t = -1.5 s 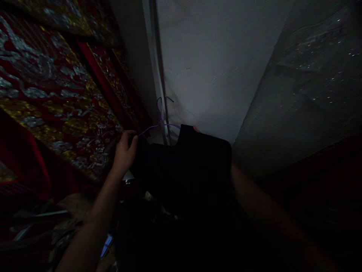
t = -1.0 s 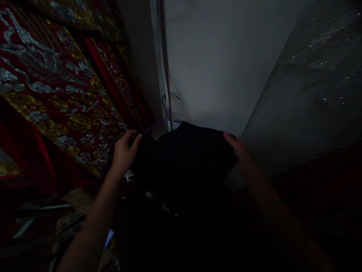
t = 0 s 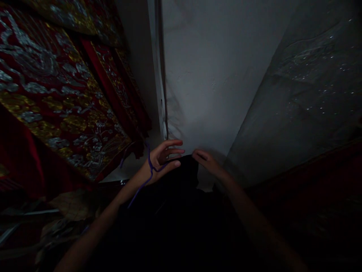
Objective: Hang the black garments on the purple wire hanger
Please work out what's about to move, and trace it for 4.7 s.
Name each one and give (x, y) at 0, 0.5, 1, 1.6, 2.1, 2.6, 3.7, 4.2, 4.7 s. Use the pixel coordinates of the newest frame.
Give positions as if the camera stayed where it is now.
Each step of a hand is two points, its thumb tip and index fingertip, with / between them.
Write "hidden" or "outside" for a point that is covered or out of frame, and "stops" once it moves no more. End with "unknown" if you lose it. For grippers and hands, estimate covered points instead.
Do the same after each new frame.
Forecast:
black garment: (173, 196) (181, 160) (172, 176) (160, 167) (164, 165) (163, 165) (166, 165) (169, 168) (166, 162)
purple wire hanger: (150, 177) (189, 113) (170, 131) stops
left hand: (181, 163)/(181, 143) (128, 158)/(147, 162) (144, 177)/(141, 173) (149, 196)/(147, 191) (153, 191)/(147, 186) (164, 206)/(143, 194) (162, 178)/(162, 171) (160, 144)/(161, 145) unknown
right hand: (191, 155)/(191, 159) (240, 130)/(234, 133) (220, 146)/(217, 147) (161, 185)/(162, 206) (168, 190)/(169, 202) (167, 189)/(173, 205) (167, 144)/(166, 154) (169, 151)/(169, 161) (170, 182)/(172, 193)

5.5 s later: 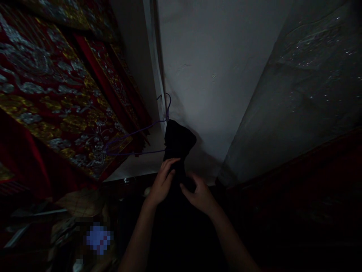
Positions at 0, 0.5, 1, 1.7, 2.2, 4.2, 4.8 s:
black garment: (176, 166) (188, 173) (188, 182) (172, 176) (172, 173) (180, 165) (175, 179)
purple wire hanger: (158, 131) (158, 131) (158, 131) (158, 131) (158, 131) (169, 128) (154, 141)
left hand: (174, 171)/(180, 161) (184, 170)/(191, 165) (171, 188)/(175, 183) (136, 175)/(139, 174) unknown
right hand: (180, 186)/(177, 179) (190, 179)/(187, 183) (202, 153)/(192, 145) (190, 147)/(196, 153) (195, 148)/(199, 154) unknown

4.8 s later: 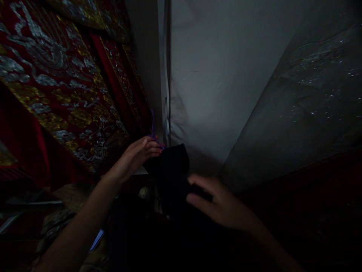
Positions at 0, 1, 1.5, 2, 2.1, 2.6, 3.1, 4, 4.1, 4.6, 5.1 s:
black garment: (173, 180) (165, 158) (171, 155) (170, 160) (166, 162) (166, 162) (166, 163) (160, 158) (159, 161) (176, 178) (175, 200)
purple wire hanger: (156, 141) (163, 126) (167, 117) (167, 129) stops
left hand: (149, 141)/(159, 140) (149, 157)/(153, 148) (160, 163)/(163, 149) (168, 183)/(169, 181) (169, 187)/(170, 183) (167, 192)/(165, 185) (167, 187)/(168, 188) (124, 140)/(124, 141) (120, 151)/(122, 153) (160, 180)/(160, 182) (164, 187)/(168, 182)
right hand: (190, 192)/(185, 192) (201, 127)/(200, 130) (213, 122)/(211, 127) (217, 160)/(221, 158) (203, 176)/(203, 178) (170, 183)/(174, 193) (175, 147)/(173, 153) (172, 167)/(171, 174) (172, 174)/(171, 182) (180, 179)/(179, 180) (176, 173)/(171, 170)

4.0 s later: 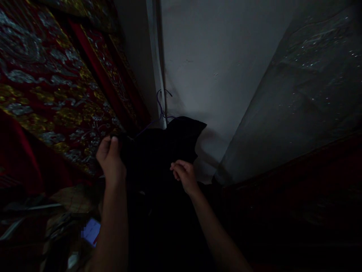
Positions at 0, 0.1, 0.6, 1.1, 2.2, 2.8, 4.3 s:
black garment: (158, 155) (158, 158) (176, 174) (176, 196) (167, 179) (161, 178) (177, 161)
purple wire hanger: (165, 123) (165, 123) (165, 123) (165, 123) (165, 123) (174, 129) (163, 123)
left hand: (118, 140)/(119, 141) (116, 151)/(118, 153) (159, 178)/(160, 179) (164, 185)/(168, 178) (137, 146)/(142, 145) (140, 139)/(147, 132) (129, 152)/(129, 151)
right hand: (171, 163)/(171, 171) (172, 170)/(171, 179) (180, 175)/(179, 176) (176, 170)/(170, 167) (185, 151)/(185, 154) (181, 156)/(178, 152) (222, 121)/(211, 125)

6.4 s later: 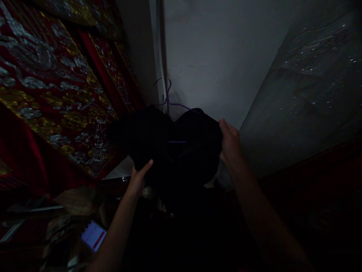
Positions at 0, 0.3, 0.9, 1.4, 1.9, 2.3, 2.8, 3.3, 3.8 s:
black garment: (173, 155) (177, 165) (166, 163) (164, 160) (170, 162) (172, 164) (167, 158) (177, 158) (171, 202)
purple wire hanger: (171, 113) (174, 128) stops
left hand: (152, 160)/(147, 154) (152, 171)/(149, 165) (153, 178)/(163, 179) (170, 194)/(164, 187) (175, 187)/(174, 191) (169, 146)/(173, 141) (128, 132)/(130, 134) unknown
right hand: (222, 120)/(218, 129) (221, 137)/(218, 142) (166, 185)/(168, 198) (171, 190)/(171, 199) (180, 137)/(177, 144) (175, 144)/(174, 153) (176, 166)/(175, 175) (185, 176)/(184, 184) (179, 179)/(178, 180)

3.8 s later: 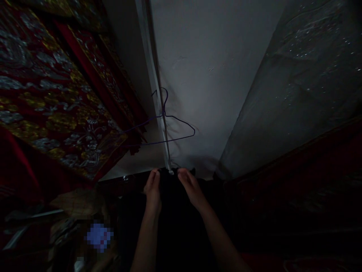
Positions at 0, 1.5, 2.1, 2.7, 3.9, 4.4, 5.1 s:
black garment: (171, 198) (172, 173) (169, 174) (172, 167) (186, 162) (182, 159) (153, 192)
purple wire hanger: (161, 126) (161, 126) (161, 126) (161, 126) (167, 123) (166, 122) (140, 160)
left hand: (158, 171)/(159, 171) (153, 192)/(155, 186) (142, 188)/(142, 193) (133, 168)/(132, 171) (141, 133)/(142, 124) (137, 133)/(138, 132) (145, 166)/(153, 161)
right hand: (177, 174)/(176, 176) (175, 138)/(176, 145) (178, 139)/(183, 146) (194, 139)/(201, 148) unknown

